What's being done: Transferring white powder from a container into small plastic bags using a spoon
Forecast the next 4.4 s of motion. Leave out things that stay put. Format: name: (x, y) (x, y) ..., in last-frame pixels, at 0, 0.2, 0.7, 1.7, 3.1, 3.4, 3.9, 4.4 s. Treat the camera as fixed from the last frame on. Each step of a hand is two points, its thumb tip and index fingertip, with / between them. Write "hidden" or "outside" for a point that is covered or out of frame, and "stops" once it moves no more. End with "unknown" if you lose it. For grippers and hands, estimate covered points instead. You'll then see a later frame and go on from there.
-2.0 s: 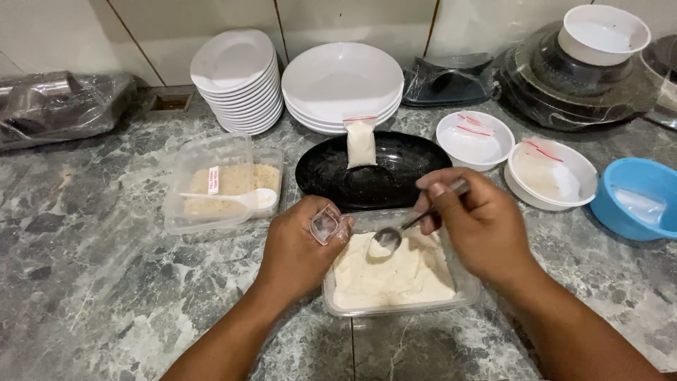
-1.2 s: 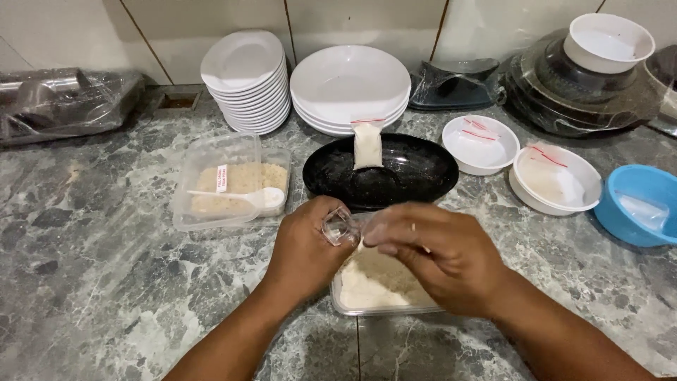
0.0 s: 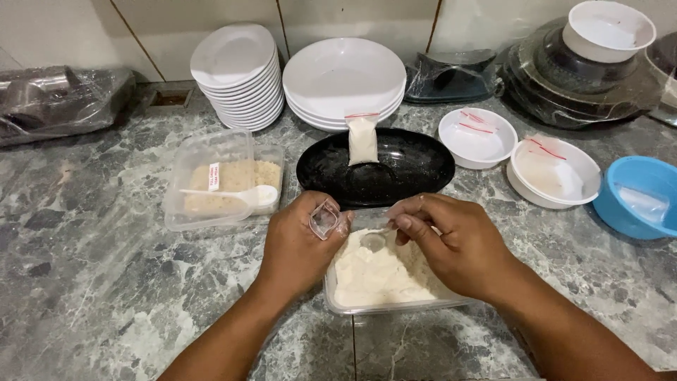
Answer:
small metal spoon: (391, 226) (392, 229) (401, 228) (403, 226) (389, 201) (355, 220) (377, 229) (367, 239)
small clear zip bag with red seal: (325, 220) (325, 220) (324, 220) (325, 220) (327, 223) (331, 223) (311, 211) (318, 213)
left hand: (349, 219)/(338, 215) (349, 220)/(338, 215) (348, 220)/(337, 216) (349, 219)/(338, 216) (344, 234)/(339, 211) (347, 229)/(340, 210) (340, 207)/(329, 207) (342, 209)/(331, 209)
right hand: (403, 218)/(390, 218) (401, 221)/(390, 219) (410, 209)/(398, 208) (409, 208)/(397, 204) (414, 178)/(406, 181) (366, 249)/(351, 235) (403, 250)/(385, 238) (388, 269)/(370, 259)

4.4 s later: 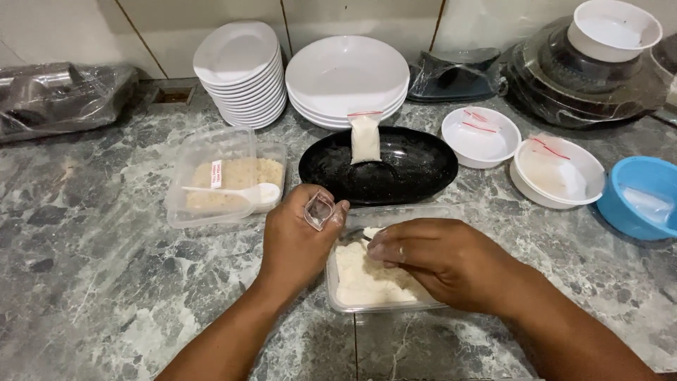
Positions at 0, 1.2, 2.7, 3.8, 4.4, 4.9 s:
small metal spoon: (369, 238) hidden (425, 225) (428, 221) stops
left hand: (344, 207)/(333, 207) (345, 208)/(334, 207) (345, 210)/(333, 210) (345, 210)/(330, 205) (352, 219)/(338, 212) (351, 219)/(338, 209)
right hand: (390, 268)/(372, 258) (427, 248)/(411, 233) (432, 205)/(428, 217) (439, 194)/(428, 194) (444, 190)/(431, 183) (452, 186)/(438, 178)

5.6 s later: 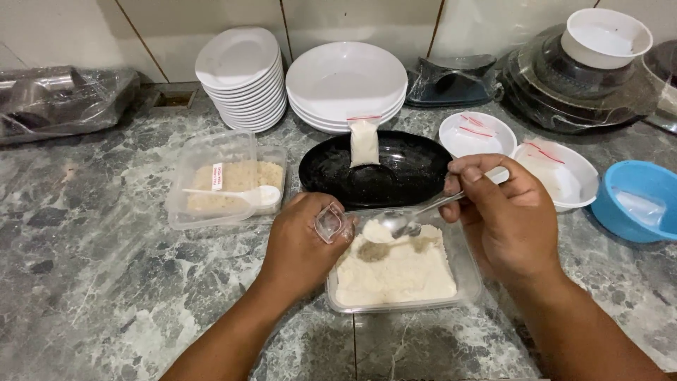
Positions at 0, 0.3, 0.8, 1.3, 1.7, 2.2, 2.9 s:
small metal spoon: (434, 205) (400, 206) (362, 223) (420, 223) (407, 226) (401, 225) (387, 222)
small clear zip bag with red seal: (330, 223) (329, 226) (333, 226) (304, 212) (309, 214) (304, 210) (318, 146)
left hand: (346, 231)/(342, 212) (350, 236)/(344, 212) (347, 237)/(344, 214) (334, 204)/(321, 202) (339, 208)/(325, 205) (318, 223)/(313, 199) (344, 214)/(279, 152)
right hand: (466, 170)/(455, 169) (428, 182)/(417, 178) (378, 249)/(363, 237) (429, 204)/(419, 186) (395, 209)/(408, 154) (314, 244)/(302, 208) (338, 121)/(341, 124)

